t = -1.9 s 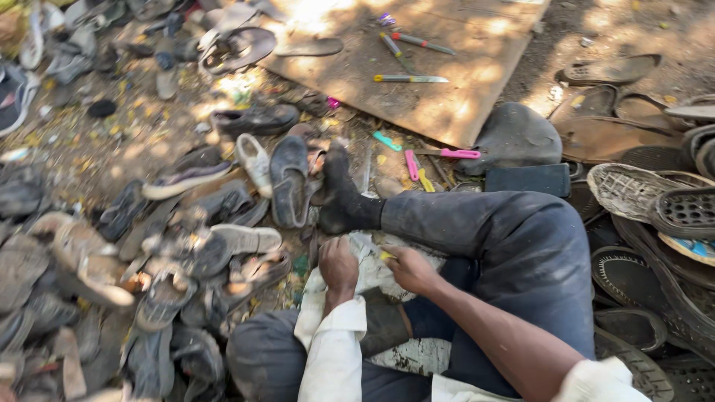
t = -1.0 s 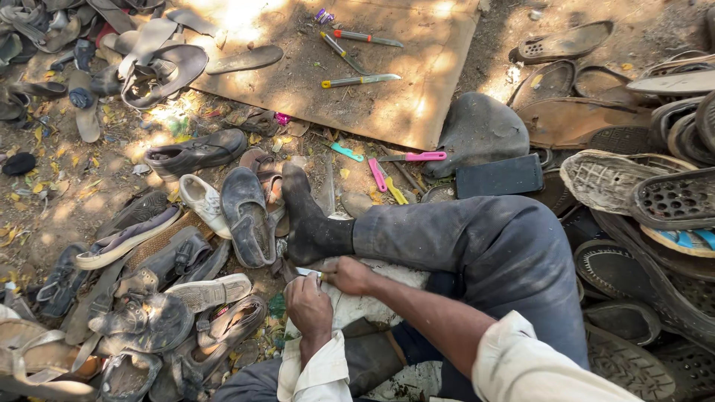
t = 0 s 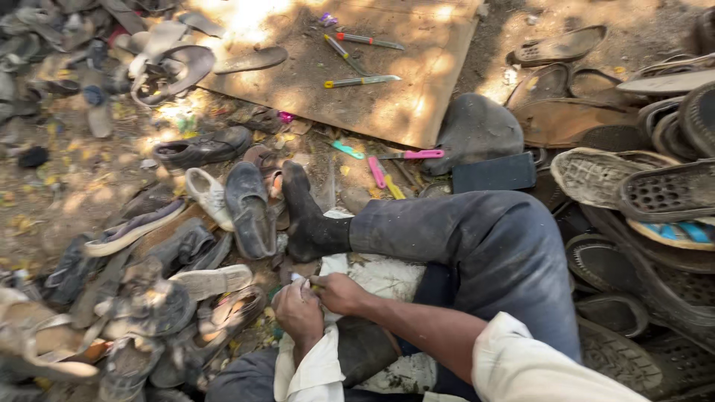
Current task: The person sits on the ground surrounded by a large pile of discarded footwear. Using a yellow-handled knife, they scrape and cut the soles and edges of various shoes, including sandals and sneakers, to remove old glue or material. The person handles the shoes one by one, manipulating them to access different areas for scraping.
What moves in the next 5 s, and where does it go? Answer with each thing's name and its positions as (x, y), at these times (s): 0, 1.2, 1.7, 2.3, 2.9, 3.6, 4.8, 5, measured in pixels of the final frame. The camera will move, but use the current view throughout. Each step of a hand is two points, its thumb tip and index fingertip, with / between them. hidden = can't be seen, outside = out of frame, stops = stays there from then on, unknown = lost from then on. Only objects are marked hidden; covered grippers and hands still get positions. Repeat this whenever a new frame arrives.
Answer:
yellow-handled knife: (311, 286) (367, 279) (379, 245) (356, 266) (384, 252) outside (343, 298) (344, 299)
worn tan sandal: (293, 276) (309, 277) (309, 277) (314, 286) (366, 289) outside hidden hidden
left hand: (306, 283)/(302, 278) (320, 315)/(306, 313) (86, 149)/(2, 136) (300, 303)/(302, 290) (334, 325)/(316, 310) (333, 329)/(320, 314) (266, 280)/(252, 272) (260, 243)/(228, 235)
right hand: (320, 290)/(314, 282) (381, 293)/(366, 269) (391, 261)/(384, 239) (359, 282)/(369, 278) (376, 281)/(386, 278) (570, 209)/(574, 206) (355, 306)/(358, 302) (354, 303)/(356, 297)

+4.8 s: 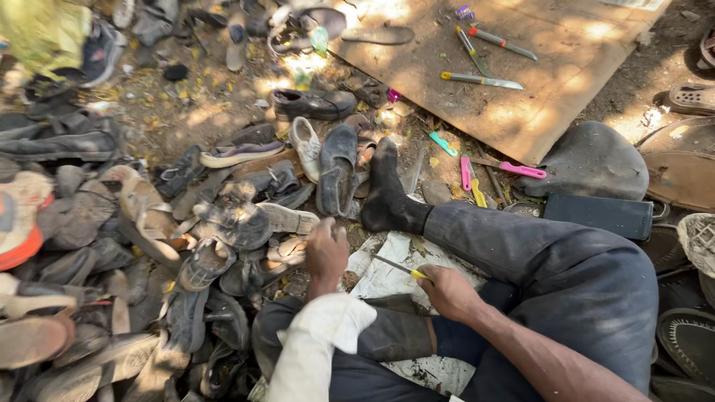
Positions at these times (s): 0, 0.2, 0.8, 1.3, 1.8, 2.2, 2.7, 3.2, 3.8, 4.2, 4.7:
yellow-handled knife: (408, 270) (408, 271) (416, 253) (430, 282) (422, 320) (420, 296) (428, 278) (404, 285) (399, 289) (398, 293) (387, 292)
grey slip-on shoe: (336, 170) (336, 170) (355, 238) (354, 234) (386, 243) (381, 245) (380, 256) stops
left hand: (342, 229)/(332, 219) (345, 196)/(321, 179) (338, 264)/(333, 249) (372, 260)/(351, 244) (389, 276)/(386, 262) (388, 279)/(387, 265) (377, 281)/(379, 272) (373, 280)/(378, 269) (373, 269)/(373, 267) (371, 264)/(365, 262) (373, 267)/(367, 262)
right hand: (418, 281)/(421, 279) (417, 278)/(419, 274) (425, 265)/(428, 264) (441, 290)/(444, 283) (432, 333)/(434, 322) (435, 311)/(436, 300) (433, 285)/(432, 277) (409, 308)/(414, 289) (405, 298)/(410, 298) (404, 301)/(406, 308) (391, 300)/(393, 306)

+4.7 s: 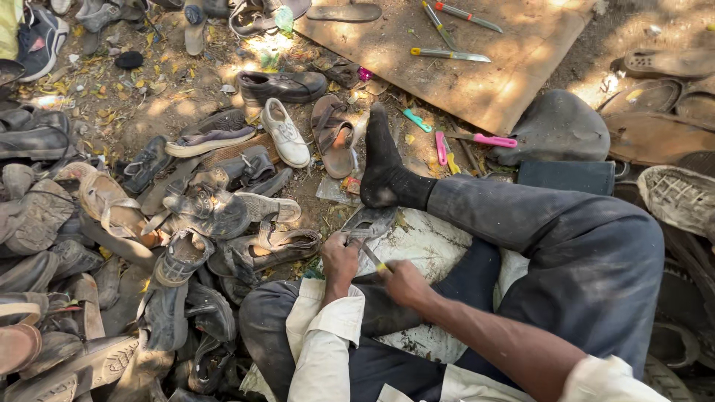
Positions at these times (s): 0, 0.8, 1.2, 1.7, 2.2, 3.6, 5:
yellow-handled knife: (377, 261) (378, 289) (386, 273) (410, 250) (418, 269) (396, 262) (407, 253)
grey slip-on shoe: (364, 229) (368, 229) (379, 222) (384, 213) (387, 212) (387, 217) (349, 225)
left hand: (362, 239)/(355, 234) (362, 231)/(360, 231) (373, 242)/(370, 247) (411, 233)/(401, 234) (396, 211)/(393, 225) (375, 207)/(385, 200) (392, 213)/(387, 206)
right hand: (381, 269)/(384, 274) (380, 299)/(384, 299) (386, 281)/(391, 282) (410, 256)/(413, 255) (419, 296)/(422, 296) (389, 259)/(385, 271) (404, 256)/(410, 269)

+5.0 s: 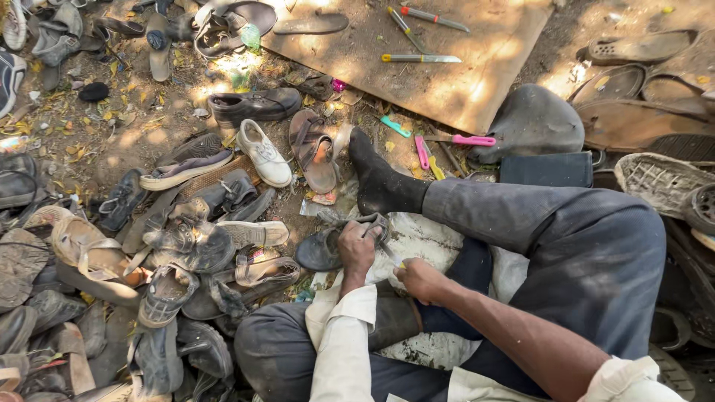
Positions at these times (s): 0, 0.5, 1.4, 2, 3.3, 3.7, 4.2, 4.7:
yellow-handled knife: (398, 266) (384, 261) (377, 275) (378, 290) (387, 249) (391, 279) (388, 309) (377, 313)
grey slip-on shoe: (337, 245) (334, 248) (341, 244) (349, 245) (359, 231) (364, 227) (365, 236) (362, 237)
left hand: (379, 228)/(373, 222) (366, 223)/(360, 226) (366, 231)/(356, 232) (362, 234)/(349, 231) (370, 259)/(358, 242) (375, 250)/(368, 250) (371, 250)/(370, 253) (357, 250)/(356, 246)
right hand: (395, 269)/(402, 281) (383, 267)/(392, 280) (376, 284)/(378, 294) (379, 300)/(389, 314) (386, 255)/(393, 267) (384, 276)/(389, 286) (382, 316)/(385, 329) (376, 320)/(375, 332)

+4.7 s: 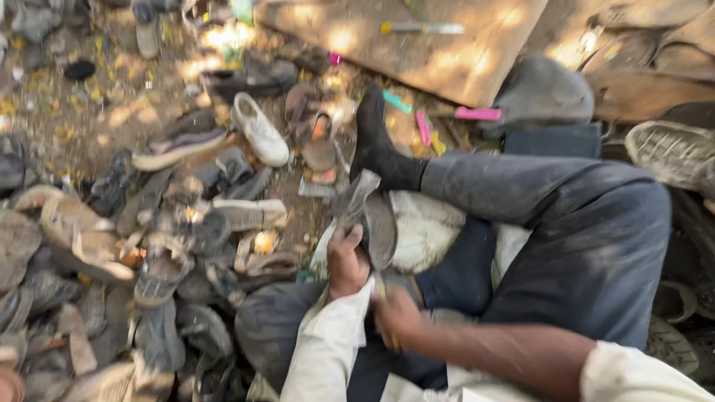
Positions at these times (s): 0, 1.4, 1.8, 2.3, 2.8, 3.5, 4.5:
yellow-handled knife: (381, 290) (377, 270) (381, 256) (383, 234) (424, 291) (437, 232) (573, 184)
grey slip-on shoe: (364, 214) (333, 243) (334, 261) (321, 270) (259, 308) hidden hidden
grey shoe sole: hidden (362, 232) (362, 232) (362, 232) (362, 232) (362, 232) (494, 191)
left hand: (359, 228)/(358, 224) (329, 255)/(312, 259) (335, 276)/(321, 281) (319, 284)/(310, 293) (263, 313)/(239, 323) (289, 69)/(257, 32) (322, 203)/(315, 202)
right hand: (379, 297)/(378, 309) (393, 274)/(382, 264) (389, 261)/(373, 252) (394, 246)/(378, 240) (445, 297)/(449, 295) (433, 237)/(434, 228) (414, 223)/(414, 231)

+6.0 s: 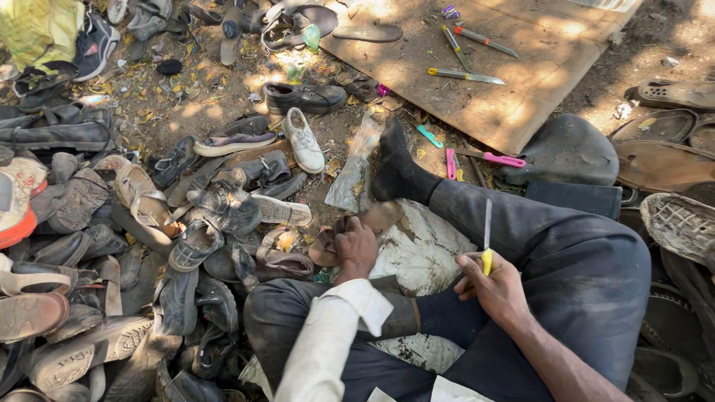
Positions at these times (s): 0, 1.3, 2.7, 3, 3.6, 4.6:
yellow-handled knife: (487, 246) (385, 221) (362, 211) (354, 208) (377, 243) (386, 235)
brown sandal with dark straps: (352, 232) (341, 232) (345, 219) (341, 221) (346, 229) (350, 230)
left hand: (374, 233)/(362, 230) (367, 218)/(367, 217) (336, 212)/(336, 211) (340, 210)/(338, 204) (312, 206)/(310, 202) (369, 238)/(364, 241)
right hand: (462, 258)/(460, 259) (390, 226)/(396, 232) (369, 216)/(365, 207) (363, 216)/(356, 203) (378, 250)/(375, 242) (394, 242)/(393, 239)

